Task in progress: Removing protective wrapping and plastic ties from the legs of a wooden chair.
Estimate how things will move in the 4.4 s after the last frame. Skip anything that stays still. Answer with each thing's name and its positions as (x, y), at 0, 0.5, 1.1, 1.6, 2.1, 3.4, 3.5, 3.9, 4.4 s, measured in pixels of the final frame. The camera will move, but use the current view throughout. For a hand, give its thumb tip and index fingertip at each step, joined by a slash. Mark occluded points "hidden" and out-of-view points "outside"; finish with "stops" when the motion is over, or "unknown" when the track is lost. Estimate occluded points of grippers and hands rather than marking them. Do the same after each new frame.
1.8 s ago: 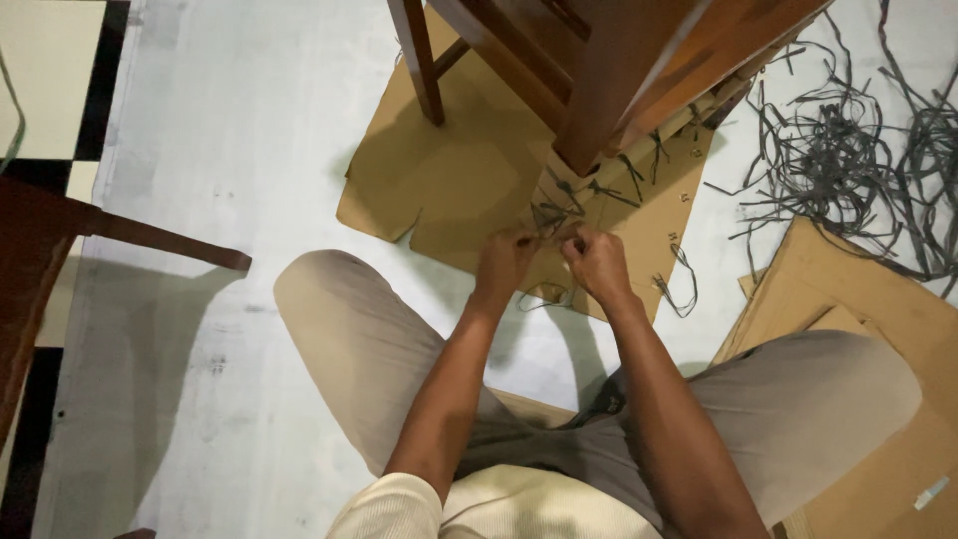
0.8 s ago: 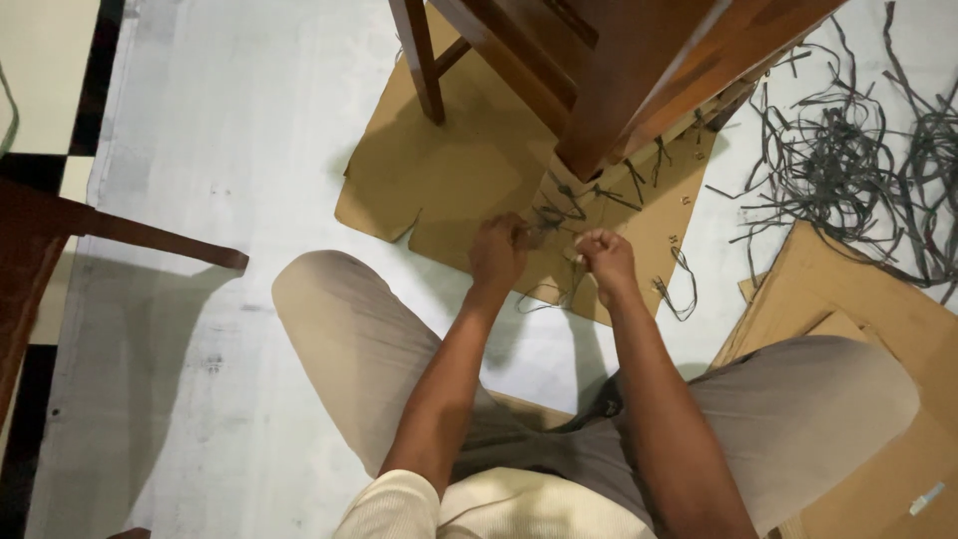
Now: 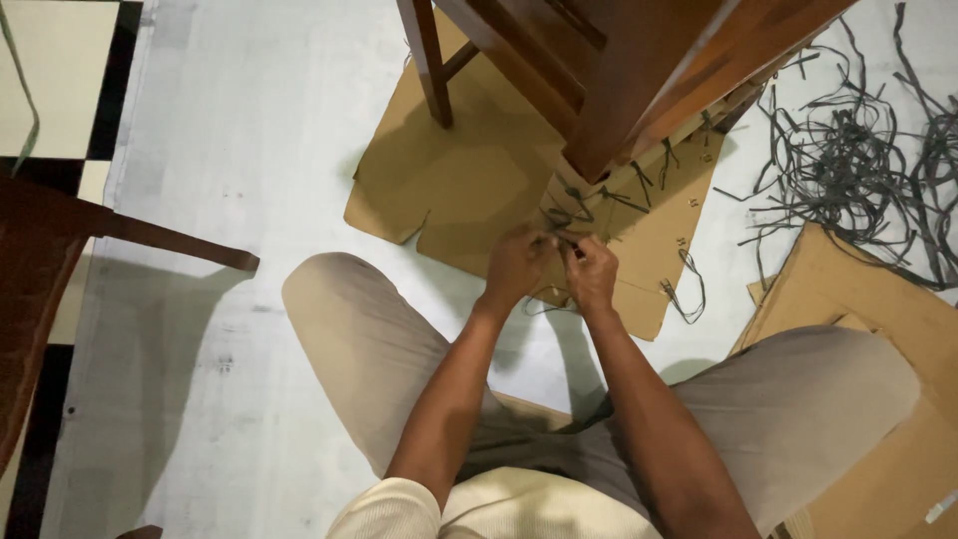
right hand: (564, 244)/(562, 232) (561, 249)/(563, 248) (563, 242)/(563, 241) (556, 245)/(558, 238) (563, 247)/(563, 239) (572, 255)/(575, 257) (569, 257)/(571, 260) (562, 262)/(566, 265) (567, 289)/(566, 288)

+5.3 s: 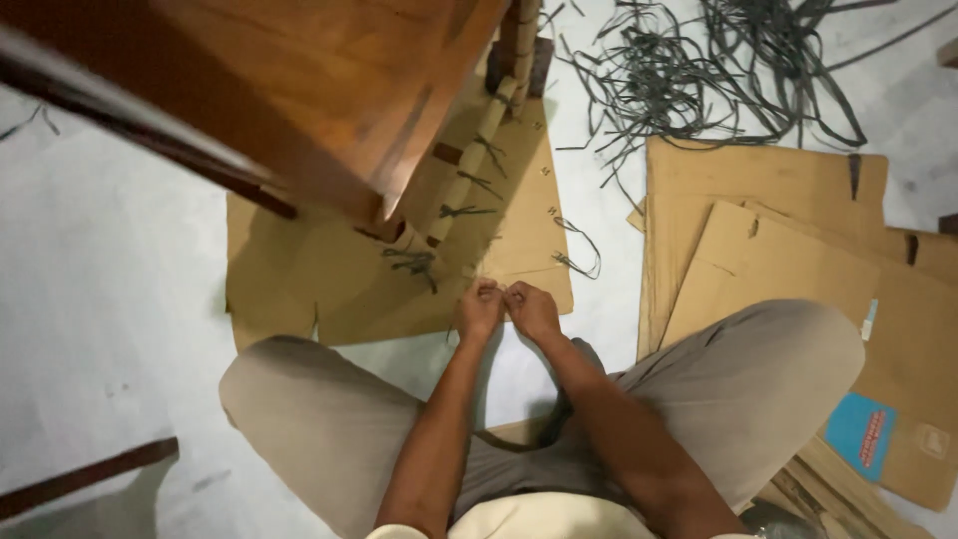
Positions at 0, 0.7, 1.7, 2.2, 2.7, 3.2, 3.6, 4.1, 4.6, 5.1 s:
tangled bunch of dark plastic ties: (654, 75) (654, 75) (675, 66) (615, 143) (610, 179) (599, 191) stops
dark plastic tie: hidden hidden hidden hidden hidden (540, 249) (509, 258) (478, 297) (491, 245) (445, 263)
left hand: (499, 291)/(495, 285) (547, 307)/(533, 270) (549, 300)/(536, 259) (551, 303)/(533, 262) (533, 292)/(526, 275) (532, 292)/(531, 266) (513, 287)/(521, 294) (460, 286)/(466, 287) (404, 267)/(413, 267) (400, 250)/(406, 250)
right hand: (510, 297)/(509, 294) (635, 189)/(655, 178) (643, 108)/(654, 96) (599, 188)/(599, 191) (588, 260)/(590, 215) (547, 262)/(541, 249) (501, 267)/(496, 267) (483, 291)/(488, 301) (506, 243)/(504, 243) (464, 246)/(454, 244)

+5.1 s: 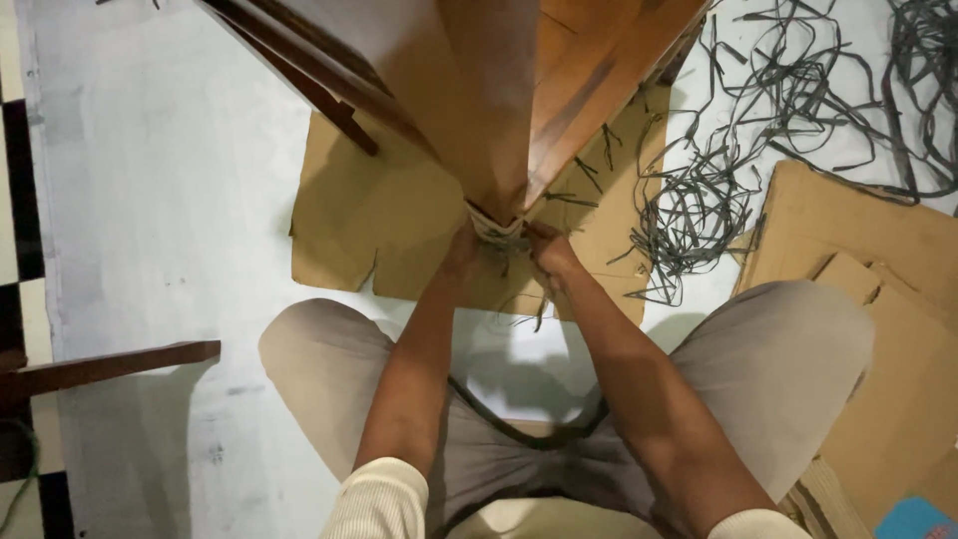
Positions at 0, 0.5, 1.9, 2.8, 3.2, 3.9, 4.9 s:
left hand: (473, 218)/(477, 219) (476, 233)/(475, 231) (506, 259)/(506, 260) (501, 258)/(505, 259) (506, 260)/(509, 262) (516, 262)/(519, 260) (512, 270)/(512, 260)
right hand: (529, 230)/(520, 226) (537, 246)/(529, 235) (521, 262)/(524, 269) (525, 274)/(525, 281) (524, 276)/(524, 283) (528, 280)/(527, 268) (522, 260)/(519, 245)

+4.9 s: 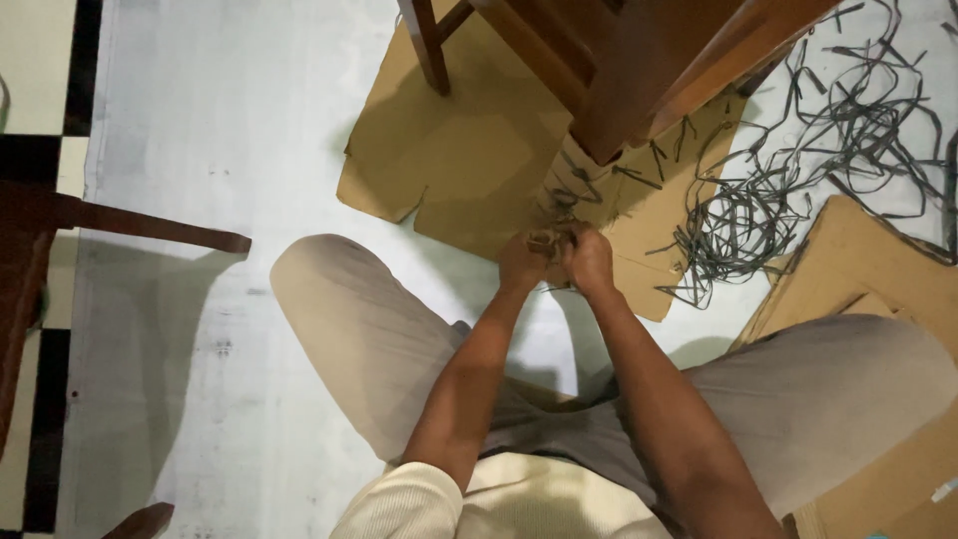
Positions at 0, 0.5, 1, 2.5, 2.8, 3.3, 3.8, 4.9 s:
left hand: (550, 249)/(551, 240) (548, 236)/(542, 236) (539, 229)/(543, 230) (536, 238)/(535, 232) (528, 231)/(526, 227) (525, 232)/(523, 226) (539, 242)/(546, 232) (541, 231)/(535, 227)
right hand: (563, 241)/(563, 226) (561, 243)/(558, 231) (559, 243)/(555, 233) (573, 241)/(569, 229) (584, 236)/(582, 225) (587, 235)/(584, 229) (560, 243)/(557, 242) (557, 240)/(554, 228)

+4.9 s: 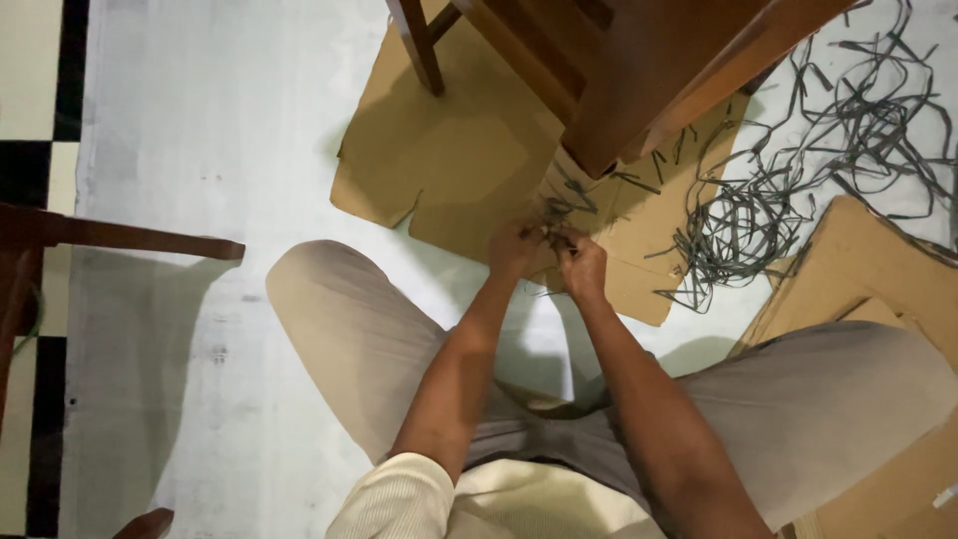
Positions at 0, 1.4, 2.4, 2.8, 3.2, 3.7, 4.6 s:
right hand: (558, 240)/(555, 228) (554, 239)/(555, 230) (559, 240)/(555, 231) (561, 243)/(557, 230) (568, 246)/(567, 235) (574, 241)/(569, 231) (577, 241)/(577, 237)

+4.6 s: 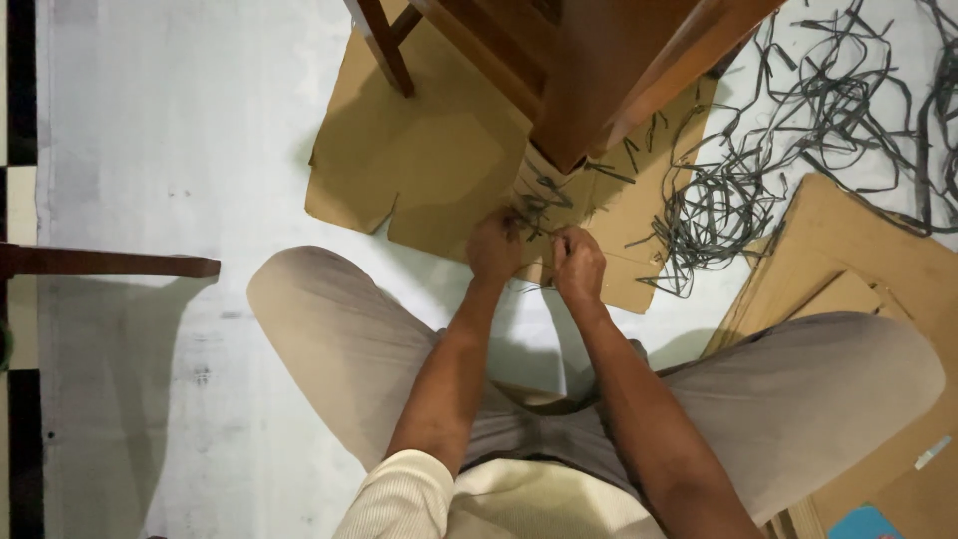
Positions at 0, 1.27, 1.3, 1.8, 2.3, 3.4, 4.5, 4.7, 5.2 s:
dark plastic tie: (531, 226) (528, 217) (527, 215) (519, 209) (519, 216) (519, 216) hidden hidden hidden
dark plastic tie: hidden hidden hidden hidden (653, 229) (568, 247) (612, 191) (594, 194) hidden
left hand: (514, 224)/(514, 215) (518, 214)/(520, 210) (519, 214)/(519, 208) (524, 218)/(515, 221) (572, 266)/(563, 265) (561, 234)/(562, 240) (538, 213)/(518, 201) (542, 216)/(521, 202) (556, 195)/(529, 178)
right hand: (560, 238)/(559, 234) (565, 255)/(564, 253) (567, 255)/(566, 253) (626, 245)/(629, 238) (660, 241)/(664, 231) (585, 263)/(587, 256) (622, 197)/(620, 202) (599, 205)/(591, 207) (534, 201)/(536, 193)

